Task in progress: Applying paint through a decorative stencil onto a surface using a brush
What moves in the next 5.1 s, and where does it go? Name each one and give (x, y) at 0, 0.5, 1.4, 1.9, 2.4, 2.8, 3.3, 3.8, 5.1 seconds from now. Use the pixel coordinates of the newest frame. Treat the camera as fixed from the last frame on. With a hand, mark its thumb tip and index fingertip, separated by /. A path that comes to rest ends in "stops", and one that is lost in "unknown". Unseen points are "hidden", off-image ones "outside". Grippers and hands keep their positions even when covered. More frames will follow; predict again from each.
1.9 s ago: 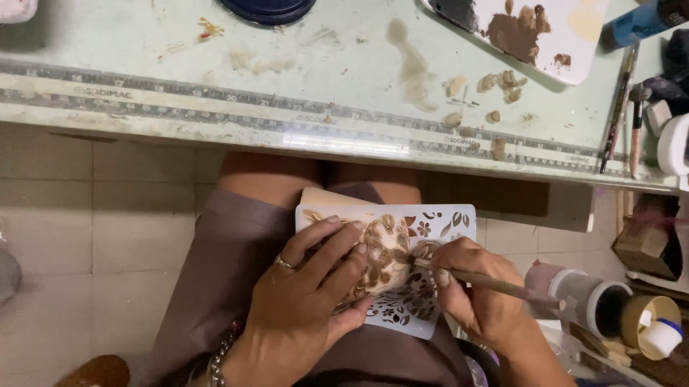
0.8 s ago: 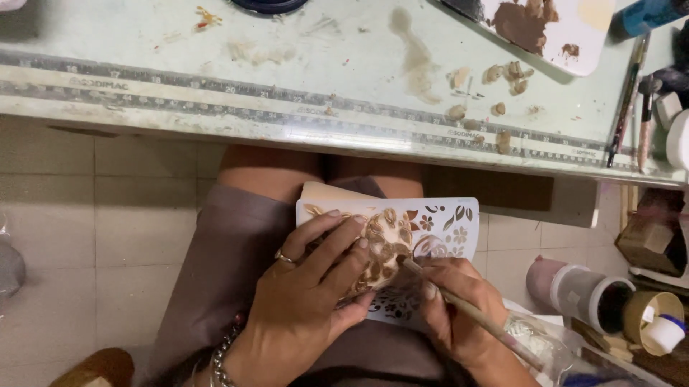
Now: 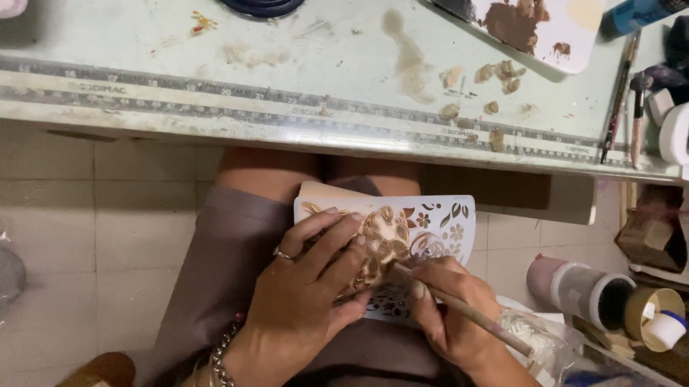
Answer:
long wooden stencil brush: (461, 307) (466, 316) (478, 313) (479, 310) (482, 324) (464, 336) (461, 326) (462, 324) (448, 335)
right hand: (418, 291)/(418, 272) (429, 292)/(429, 275) (439, 290)/(443, 273) (439, 292)/(442, 278) (441, 301)/(447, 284) (422, 306)/(418, 289) (424, 297)/(427, 282) (424, 297)/(425, 283) (413, 298)/(423, 292)

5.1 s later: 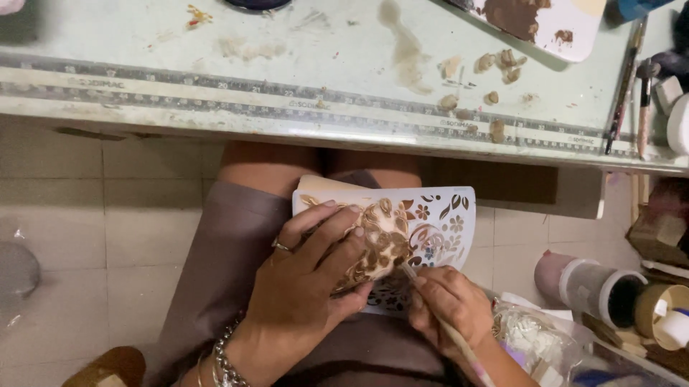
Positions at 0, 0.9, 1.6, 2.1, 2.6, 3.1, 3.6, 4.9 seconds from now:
long wooden stencil brush: (449, 328) (450, 313) (466, 323) (473, 337) (457, 322) (457, 324) (436, 268) (425, 226)
left hand: (365, 277)/(361, 242) (364, 276)/(359, 243) (368, 281)/(361, 242) (369, 276)/(360, 241) (370, 276)/(360, 244) (370, 275)/(362, 238) (366, 284)/(359, 234) (347, 241)/(364, 223)
right hand: (414, 291)/(423, 285) (413, 284)/(409, 268) (428, 288)/(423, 280) (437, 310)/(431, 304) (424, 291)/(429, 289) (423, 292)/(427, 285) (383, 306)/(388, 264) (377, 281)/(406, 235)

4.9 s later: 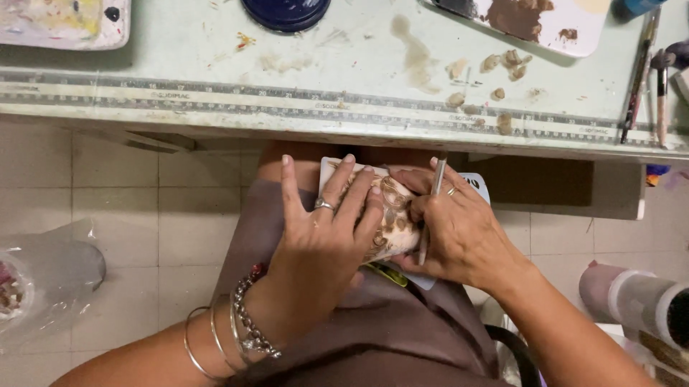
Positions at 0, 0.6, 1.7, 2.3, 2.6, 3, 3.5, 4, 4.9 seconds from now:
long wooden stencil brush: (433, 206) (431, 204) (430, 216) (609, 148) (532, 57) (479, 45) outside outside (499, 269)
white floral stencil sheet: (401, 218) (403, 221) (401, 243) (403, 243) (407, 241) (405, 244) (405, 243) (401, 243) (396, 236)
cream cylinder with brown floral pattern: (377, 215) (375, 215) (374, 235) stops
left hand: (361, 216)/(375, 200) (362, 270)/(388, 175) (378, 288)/(383, 202) (375, 290)/(380, 204) (375, 294)/(384, 204) (381, 294)/(383, 204) (392, 289)/(380, 203) (374, 297)/(378, 205) (374, 299)/(374, 205)
right hand: (389, 256)/(415, 215) (388, 262)/(418, 211) (390, 289)/(427, 230) (586, 121)/(606, 93) (489, 65)/(481, 65) (451, 55)/(451, 57) outside outside (454, 255)/(446, 264)

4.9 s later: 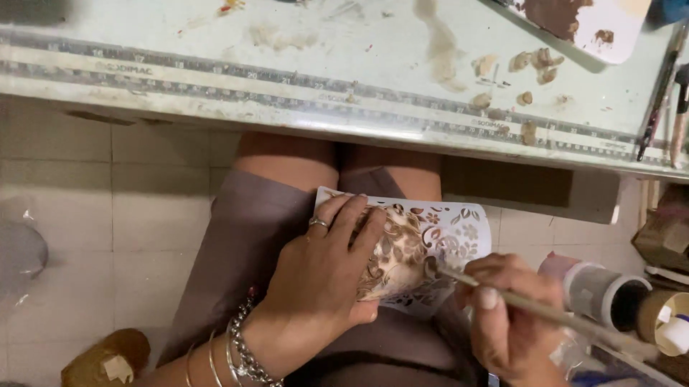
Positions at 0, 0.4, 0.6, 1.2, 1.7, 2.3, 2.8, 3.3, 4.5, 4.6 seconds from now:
long wooden stencil brush: (533, 307) (461, 324) (470, 315) (453, 318) (457, 330) (438, 337) (473, 311) (464, 310) (501, 294) (492, 304)
right hand: (480, 287)/(468, 294) (430, 309)/(436, 290) (428, 292)/(419, 284) (421, 296)/(422, 278) (427, 308)/(427, 325) (416, 321)/(412, 302) (430, 290)/(432, 275) (423, 294)/(430, 278) (460, 280)/(467, 286) (449, 288)/(448, 279)

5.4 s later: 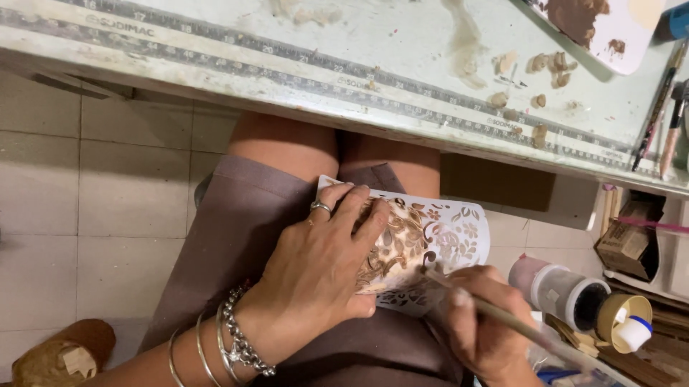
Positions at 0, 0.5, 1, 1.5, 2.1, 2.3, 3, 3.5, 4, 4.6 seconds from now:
long wooden stencil brush: (497, 314) (475, 322) (472, 331) (495, 306) (496, 305) (492, 307) (495, 308) (497, 310) (499, 318) (468, 332)
right hand: (458, 297)/(464, 284) (439, 296)/(439, 288) (436, 305)/(434, 299) (460, 285)/(467, 275) (459, 285)/(464, 272) (457, 291)/(462, 282) (458, 290)/(461, 281) (458, 289)/(461, 280) (458, 296)/(462, 287) (435, 309)/(433, 300)

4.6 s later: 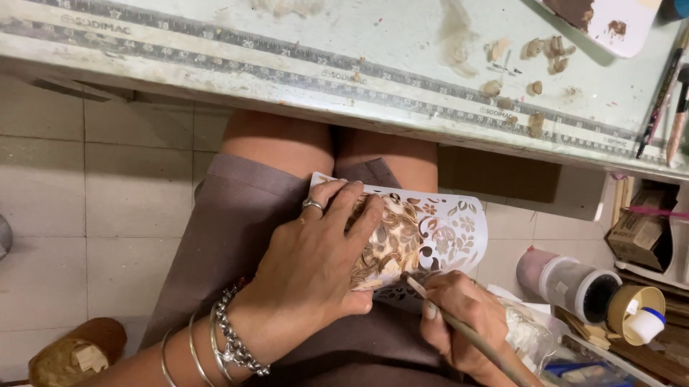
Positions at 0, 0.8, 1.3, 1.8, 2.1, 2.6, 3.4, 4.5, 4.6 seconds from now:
long wooden stencil brush: (463, 329) (478, 329) (447, 329) (445, 324) (436, 329) (468, 317) (447, 326) outside outside
left hand: (368, 313)/(379, 201) (366, 312)/(379, 202) (367, 311)/(376, 203) (366, 313)/(378, 204) (367, 311)/(378, 204) (370, 312)/(379, 203) (366, 310)/(378, 204) (364, 304)/(380, 202) (385, 291)/(381, 199)
right hand: (429, 306)/(428, 296) (441, 306)/(441, 294) (412, 308)/(415, 291) (414, 300)/(416, 286) (404, 304)/(400, 293) (430, 294)/(436, 277) (416, 301)/(411, 286) outside outside

